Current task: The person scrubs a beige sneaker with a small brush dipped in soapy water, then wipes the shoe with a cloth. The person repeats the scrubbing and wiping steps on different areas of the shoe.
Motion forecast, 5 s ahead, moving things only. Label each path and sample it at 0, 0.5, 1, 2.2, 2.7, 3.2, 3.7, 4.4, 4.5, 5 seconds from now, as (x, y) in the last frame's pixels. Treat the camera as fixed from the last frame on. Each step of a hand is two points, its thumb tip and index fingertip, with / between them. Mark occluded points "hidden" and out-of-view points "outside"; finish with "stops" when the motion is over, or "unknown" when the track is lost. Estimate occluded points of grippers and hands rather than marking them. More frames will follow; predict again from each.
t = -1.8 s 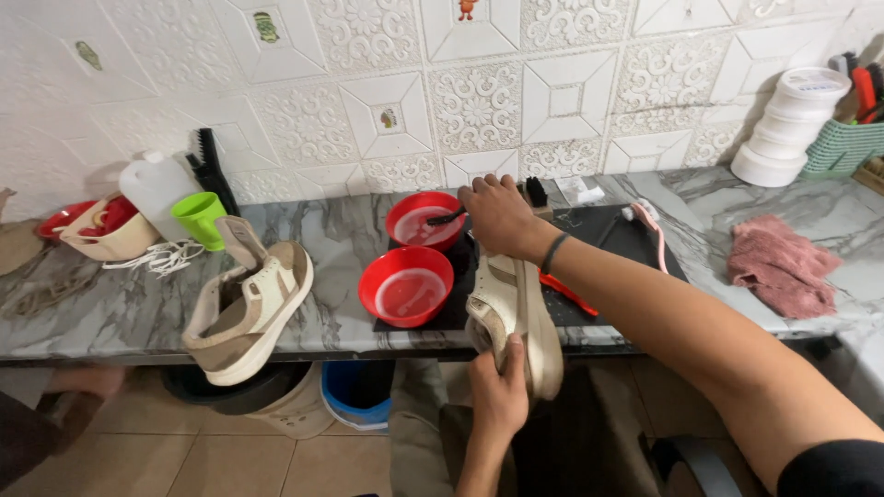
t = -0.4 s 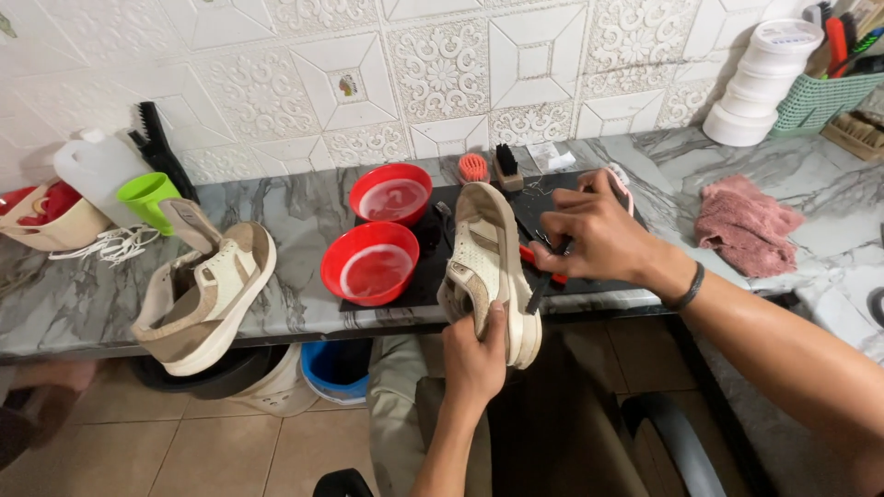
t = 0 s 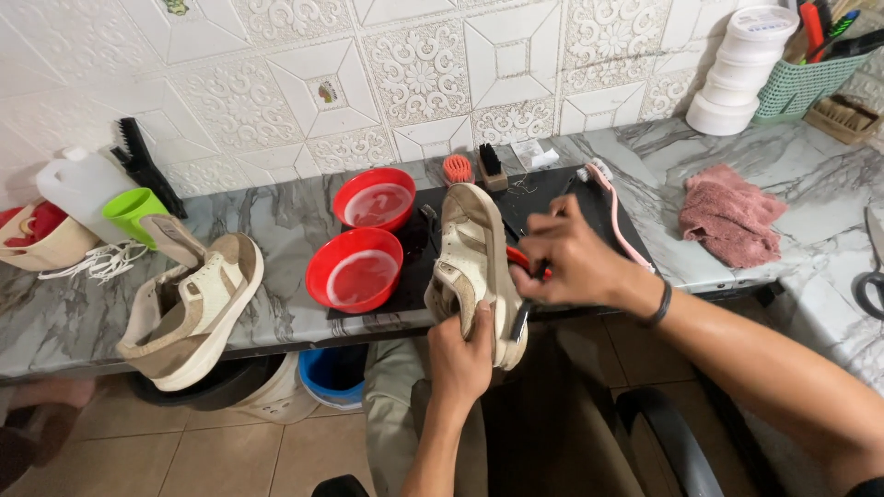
small black scrubbing brush: (528, 304) (527, 300) (521, 332) (513, 310) (516, 296) (524, 340) (534, 337) (539, 332) (550, 295) (561, 302)
left hand: (480, 295)/(482, 348) (486, 288)/(486, 339) (487, 294)/(482, 343) (487, 288)/(485, 339) (485, 287)/(476, 336) (491, 288)/(489, 343) (500, 281)/(495, 330) stops
right hand: (508, 273)/(541, 275) (513, 273)/(546, 277) (504, 314)/(533, 307) (496, 291)/(531, 288) (510, 259)/(540, 268) (507, 317)/(539, 316) (523, 320)/(559, 309) (534, 301)/(568, 307) (547, 261)/(578, 274) (556, 266)/(589, 277)

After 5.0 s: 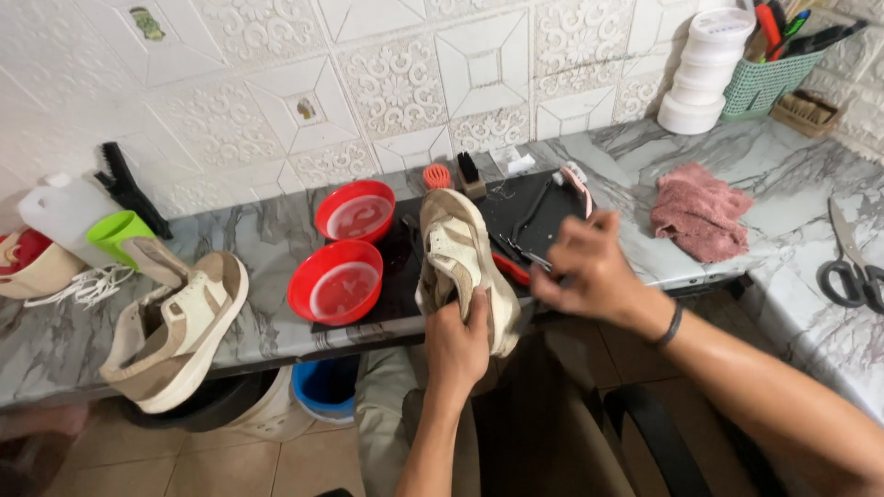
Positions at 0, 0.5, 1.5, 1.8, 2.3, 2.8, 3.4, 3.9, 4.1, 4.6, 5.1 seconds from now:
beige and white sneaker: (463, 265) (465, 267) (453, 274) (451, 270) (449, 272) (447, 273) (467, 298) (465, 290) (455, 276) (462, 264) (466, 267)
small black scrubbing brush: (536, 304) (560, 273) (531, 315) (525, 309) (536, 281) (535, 268) (362, 272) (358, 248) (443, 213) (516, 331) (530, 295)
left hand: (478, 284)/(477, 334) (471, 283)/(479, 335) (461, 295)/(470, 345) (457, 296)/(466, 345) (453, 301)/(459, 350) (454, 297)/(460, 348) (458, 289)/(465, 334) (462, 290)/(471, 333) (467, 291)/(479, 329) (481, 285)/(486, 332) (488, 284)/(482, 333)
right hand: (530, 269)/(562, 278) (565, 245)/(590, 259) (525, 283)/(553, 298) (522, 278)/(550, 290) (537, 252)/(559, 265) (541, 240)/(562, 258) (397, 265)/(375, 255) (396, 235)/(378, 230) (483, 213)/(464, 205) (498, 310)/(535, 304) (521, 267)/(558, 278)

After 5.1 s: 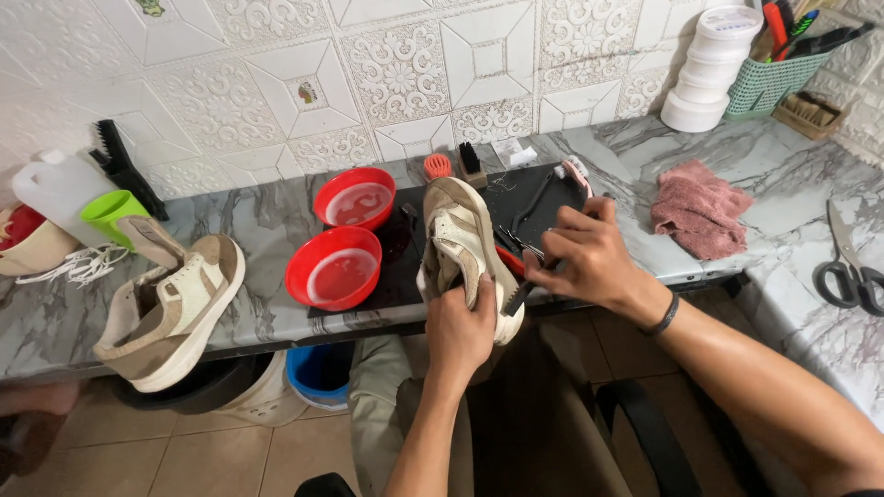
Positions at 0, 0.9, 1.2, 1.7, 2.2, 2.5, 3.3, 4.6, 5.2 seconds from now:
small black scrubbing brush: (529, 283) (531, 298) (539, 287) (510, 339) (539, 289) (535, 311) (552, 302) (539, 298) (533, 314)
left hand: (487, 271)/(480, 320) (488, 268)/(484, 318) (491, 267)/(487, 316) (497, 265)/(494, 311) (497, 267)/(492, 305) (496, 269)/(493, 307) (487, 269)/(487, 307) (477, 269)/(487, 311) (474, 273)/(483, 314)
right hand: (521, 255)/(558, 266) (531, 264)/(566, 278) (545, 254)/(576, 271) (510, 316)/(535, 325) (545, 254)/(575, 272) (547, 272)/(573, 288) (564, 268)/(588, 286) (543, 264)/(565, 280) (530, 283)/(555, 297)

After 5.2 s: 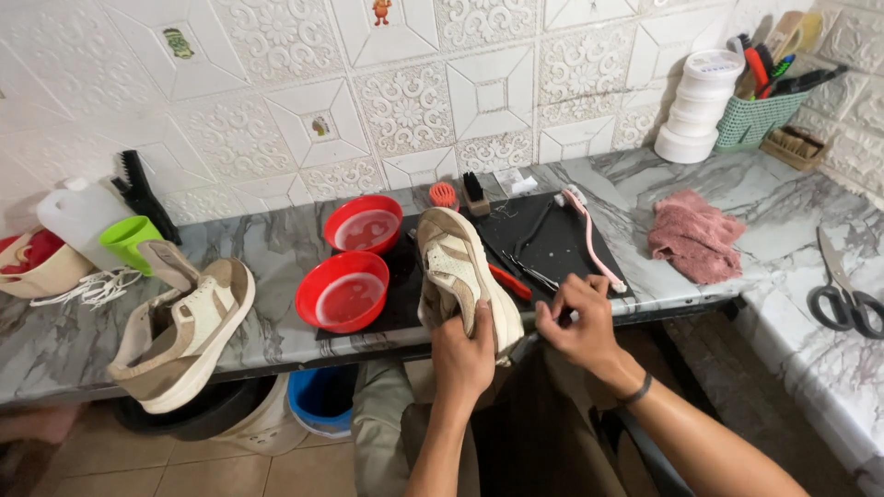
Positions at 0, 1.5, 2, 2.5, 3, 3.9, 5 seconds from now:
small black scrubbing brush: (536, 335) (564, 315) (558, 329) (561, 313) (550, 327) (383, 223) (535, 287)
right hand: (533, 305)/(557, 320) (574, 284)/(590, 305) (564, 294)/(584, 317) (564, 286)/(581, 304) (553, 294)/(573, 317) (407, 211)/(395, 211) (526, 253)/(560, 264)

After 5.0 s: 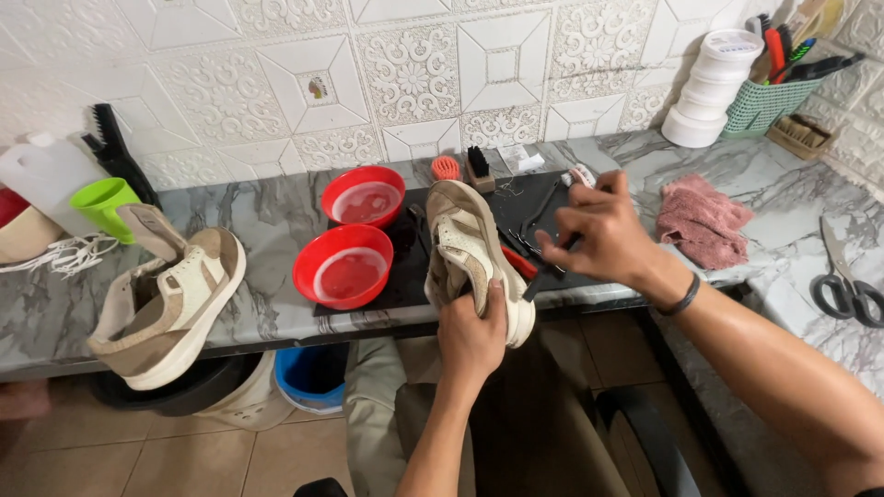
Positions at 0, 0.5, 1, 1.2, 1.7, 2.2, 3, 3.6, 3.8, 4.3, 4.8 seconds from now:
small black scrubbing brush: (546, 268) (520, 340) (542, 312) (550, 310) (540, 328) (554, 317) (517, 359) (568, 302) (566, 276) (552, 305) (562, 292)
right hand: (538, 233)/(572, 245) (508, 315)/(543, 314) (551, 278)/(579, 297) (562, 271)/(589, 292) (548, 298)/(575, 318) (562, 289)/(592, 309) (523, 332)/(551, 348) (584, 266)/(601, 291) (582, 247)/(600, 271) (559, 269)/(582, 292) (573, 262)/(593, 283)

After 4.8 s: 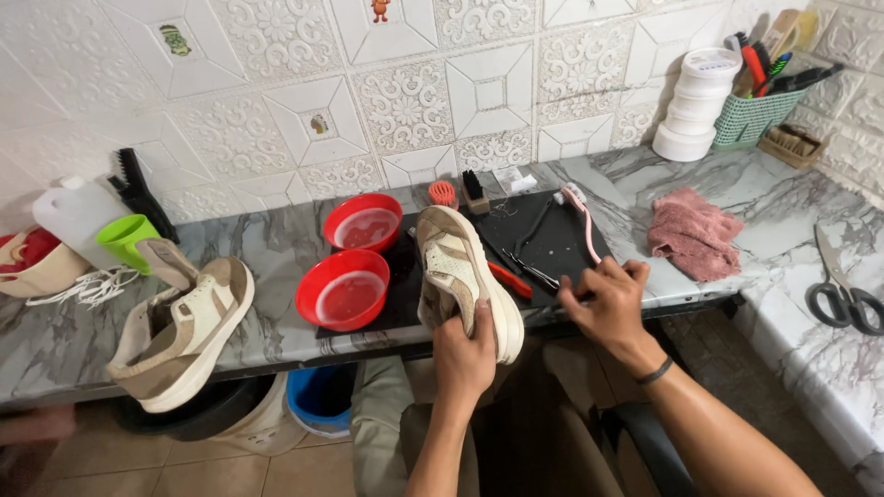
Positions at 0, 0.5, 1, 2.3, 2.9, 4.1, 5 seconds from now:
beige and white sneaker: (464, 279) (466, 279) (465, 277) (355, 427) (429, 416) (471, 421) (460, 415)
small black scrubbing brush: (555, 309) (570, 295) (543, 287) (370, 226) (505, 327) (526, 404) (541, 363)
left hand: (484, 296)/(490, 336) (484, 300)/(483, 342) (484, 295)/(489, 340) (359, 432)/(363, 428) (437, 412)/(419, 451) (495, 405)/(473, 438) (479, 400)/(454, 440)
right hand: (565, 279)/(585, 299) (580, 263)/(598, 287) (548, 254)/(571, 274) (400, 220)/(381, 213) (529, 320)/(518, 319) (514, 369)/(547, 382) (540, 329)/(577, 349)

